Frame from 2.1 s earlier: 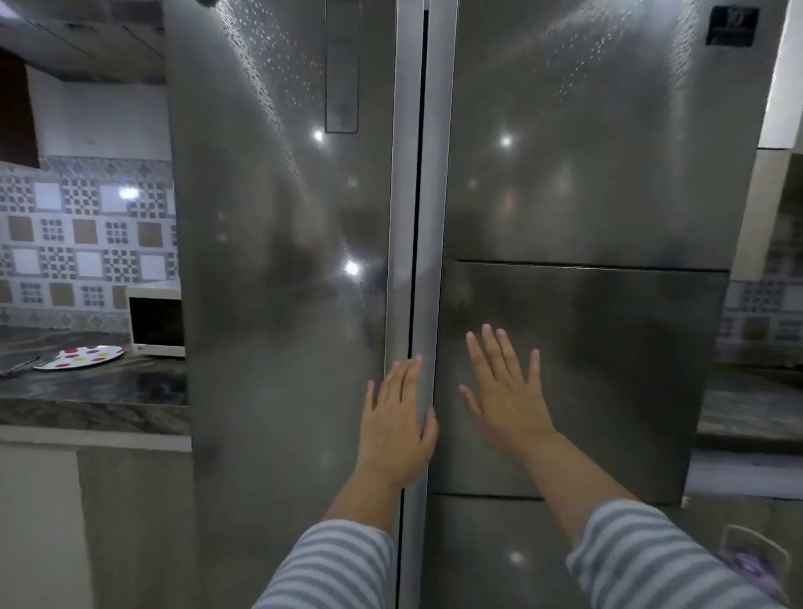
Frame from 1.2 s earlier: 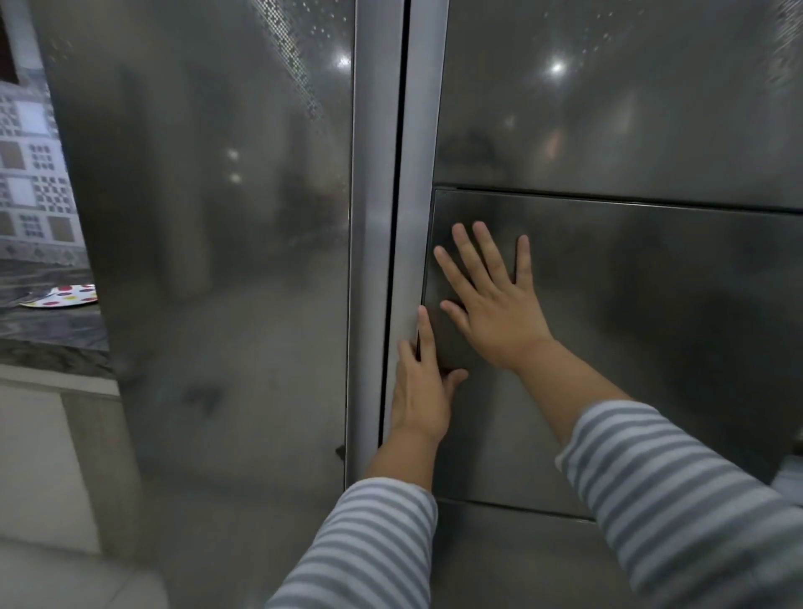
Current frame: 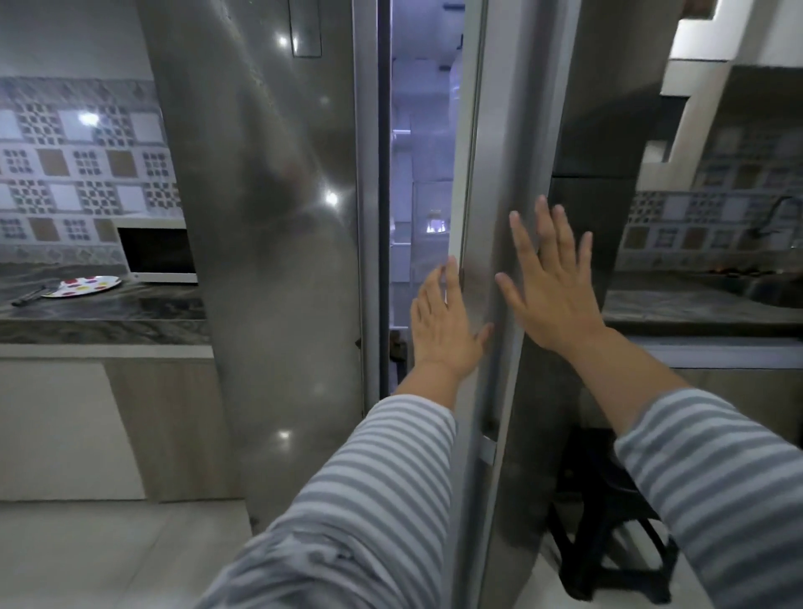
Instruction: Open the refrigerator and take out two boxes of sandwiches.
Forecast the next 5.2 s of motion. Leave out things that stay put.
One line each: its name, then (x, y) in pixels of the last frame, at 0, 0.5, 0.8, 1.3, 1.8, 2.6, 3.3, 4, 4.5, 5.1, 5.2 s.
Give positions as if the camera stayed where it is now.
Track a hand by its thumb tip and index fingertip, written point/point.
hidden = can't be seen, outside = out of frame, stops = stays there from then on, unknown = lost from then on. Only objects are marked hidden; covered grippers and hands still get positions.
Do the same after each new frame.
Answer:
stainless steel refrigerator door: (540, 308) (579, 301) (618, 308) (634, 313) (634, 317) (655, 287) stops
clear plastic sandwich box: hidden (436, 226) (436, 226) (436, 226) (436, 226) (436, 226) (436, 226) (434, 222) (435, 221) (439, 251) (438, 268)
clear plastic sandwich box: hidden (467, 224) (467, 224) (467, 224) (467, 224) (467, 224) (467, 224) (464, 223) (471, 226) (476, 255) (477, 271)
triangular sandwich: hidden (436, 225) (436, 225) (436, 225) (436, 225) (436, 225) (436, 225) (434, 219) (436, 218) (439, 247) (438, 265)
left hand: (489, 320)/(447, 254) (683, 371)/(594, 274) (801, 396)/(697, 287) outside/(755, 294) (573, 358)/(566, 312) (436, 287)/(435, 259) (438, 242)/(433, 229) (446, 231)/(426, 209) (447, 231)/(427, 204) (455, 263)/(427, 229) (455, 283)/(425, 247)
right hand: (501, 274)/(517, 214) (666, 326)/(717, 241) (779, 345)/outside outside (678, 350)/(674, 287) (464, 296)/(473, 266) (468, 247)/(473, 233) (452, 228)/(476, 209) (461, 230)/(483, 218) (463, 262)/(489, 234) (463, 280)/(490, 251)

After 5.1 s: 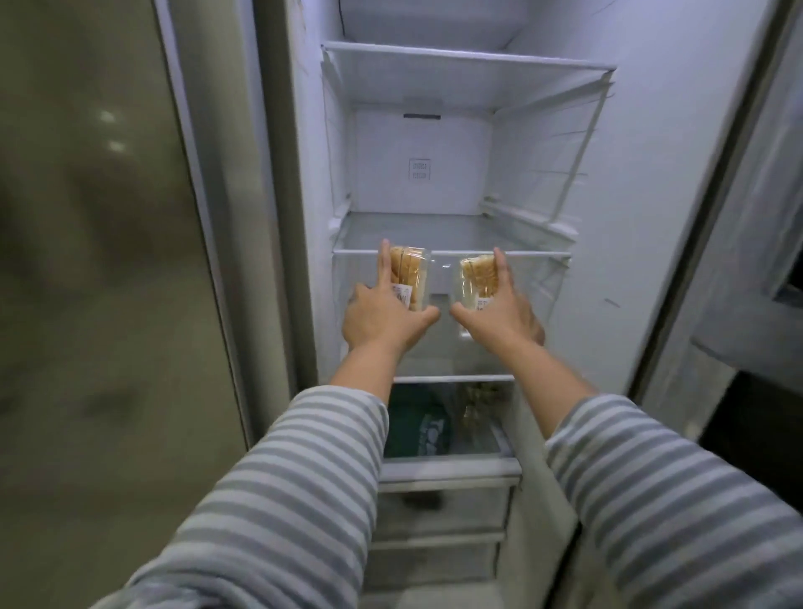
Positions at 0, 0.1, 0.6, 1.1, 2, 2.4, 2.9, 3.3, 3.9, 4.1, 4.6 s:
clear plastic sandwich box: (406, 279) (404, 318) outside outside outside outside outside outside outside outside outside
clear plastic sandwich box: (477, 286) (480, 321) (353, 551) outside outside outside outside outside (42, 185) (42, 186) (5, 180)
triangular sandwich: (406, 272) (404, 313) (234, 603) outside outside outside outside outside outside outside outside
left hand: (438, 304)/(382, 237) (438, 349)/(376, 275) outside/(195, 531) outside outside outside outside outside (20, 191)/outside (20, 192)/outside outside
right hand: (453, 301)/(503, 247) (453, 342)/(507, 281) (315, 608)/(385, 480) outside outside outside outside outside (32, 190)/(64, 166) (32, 190)/(65, 167) outside/(32, 172)

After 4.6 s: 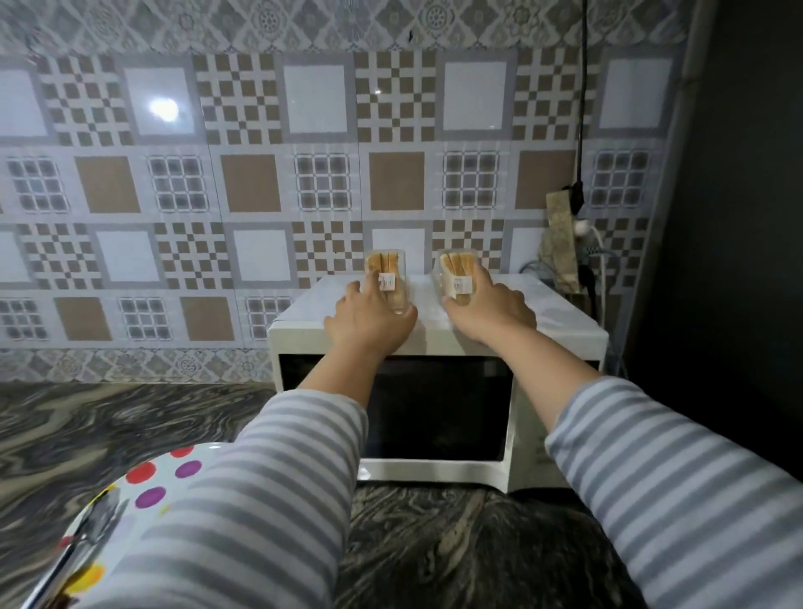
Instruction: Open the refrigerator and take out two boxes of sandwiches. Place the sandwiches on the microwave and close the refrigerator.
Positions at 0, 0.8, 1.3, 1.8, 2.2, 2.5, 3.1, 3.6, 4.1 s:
clear plastic sandwich box: (386, 278) (380, 310) (380, 310) hidden hidden hidden hidden hidden hidden
clear plastic sandwich box: (457, 278) (466, 295) (466, 295) hidden hidden hidden hidden hidden hidden
triangular sandwich: (386, 272) (381, 308) (381, 308) hidden hidden hidden hidden hidden hidden
left hand: (408, 300)/(373, 268) outside unknown
right hand: (446, 294)/(479, 259) outside unknown

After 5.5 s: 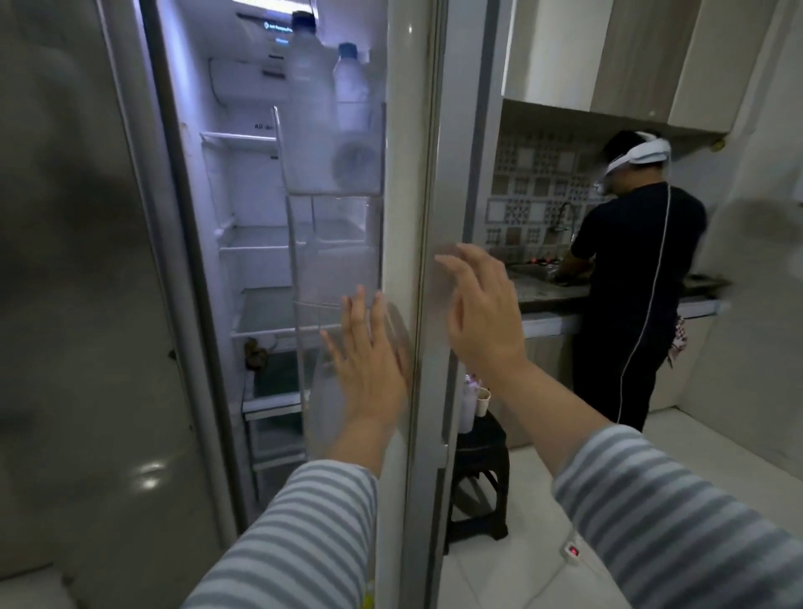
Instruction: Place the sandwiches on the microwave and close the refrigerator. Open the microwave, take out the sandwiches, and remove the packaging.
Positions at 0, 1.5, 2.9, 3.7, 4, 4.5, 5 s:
stainless steel refrigerator door: (401, 301) (321, 253) (279, 263) hidden hidden hidden hidden
left hand: (398, 344)/(373, 292) (239, 324)/(207, 273) (146, 398)/(114, 350) outside outside outside outside
right hand: (455, 295)/(445, 257) (248, 304)/(228, 250) (187, 359)/(175, 344) outside outside outside outside

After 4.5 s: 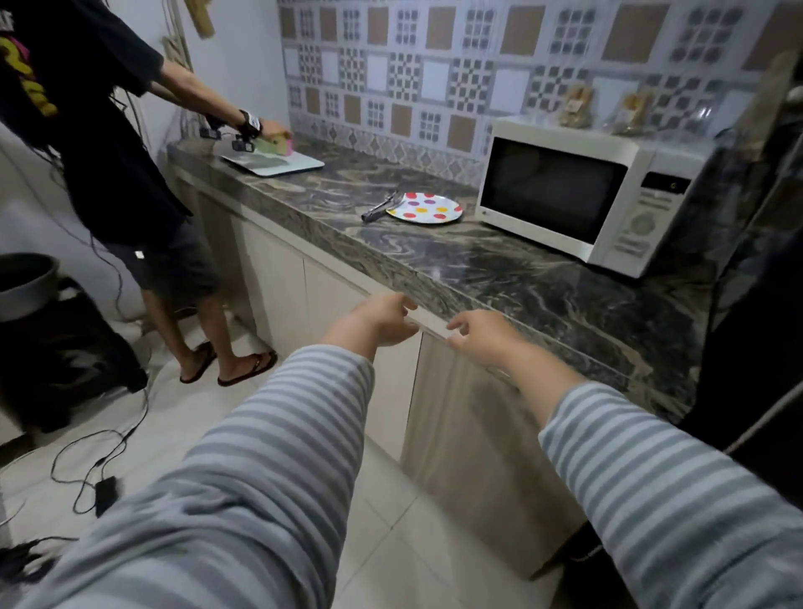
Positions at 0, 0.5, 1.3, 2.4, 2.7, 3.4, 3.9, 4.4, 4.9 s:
white microwave door with dark window: (552, 191) (552, 191) (546, 179) (537, 191) (535, 196) (483, 199) (467, 203) (439, 195) (439, 195)
left hand: (417, 325)/(413, 307) (481, 217)/(489, 209) (635, 169)/(634, 131) (597, 179)/(595, 125) (558, 159)/(573, 124) (493, 130)/(500, 124) (457, 129)/(469, 124) (514, 103)/(528, 87) (583, 98)/(582, 76)
right hand: (446, 335)/(444, 328) (512, 227)/(518, 218) (646, 166)/(673, 135) (649, 136)/(661, 130) (606, 148)/(620, 133) (481, 131)/(503, 133) (429, 123)/(474, 127) (535, 129)/(567, 130) (609, 103)/(644, 86)

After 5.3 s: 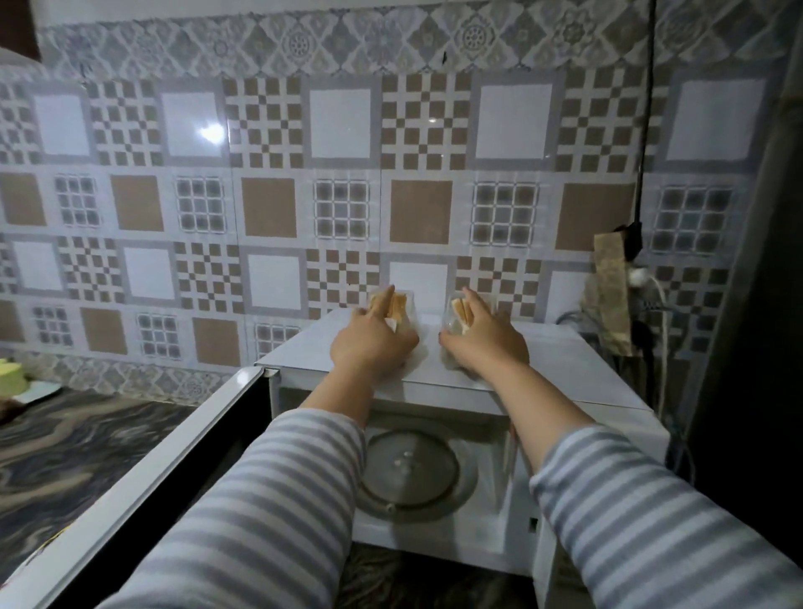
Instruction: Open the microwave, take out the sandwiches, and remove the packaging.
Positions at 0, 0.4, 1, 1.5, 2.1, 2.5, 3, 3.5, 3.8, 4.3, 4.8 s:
clear plastic sandwich box: (395, 320) (388, 332) outside outside outside outside outside outside outside outside outside
clear plastic sandwich box: (464, 326) (469, 340) outside outside outside stops
triangular sandwich: (397, 313) (388, 326) outside outside outside outside outside outside outside outside outside
left hand: (412, 317)/(388, 283) (411, 354)/(376, 294) outside outside outside outside outside outside/(356, 589) (356, 599)/(371, 572) (324, 590)/(337, 557) outside
right hand: (442, 330)/(467, 286) (450, 355)/(479, 295) outside outside outside outside outside outside outside outside outside

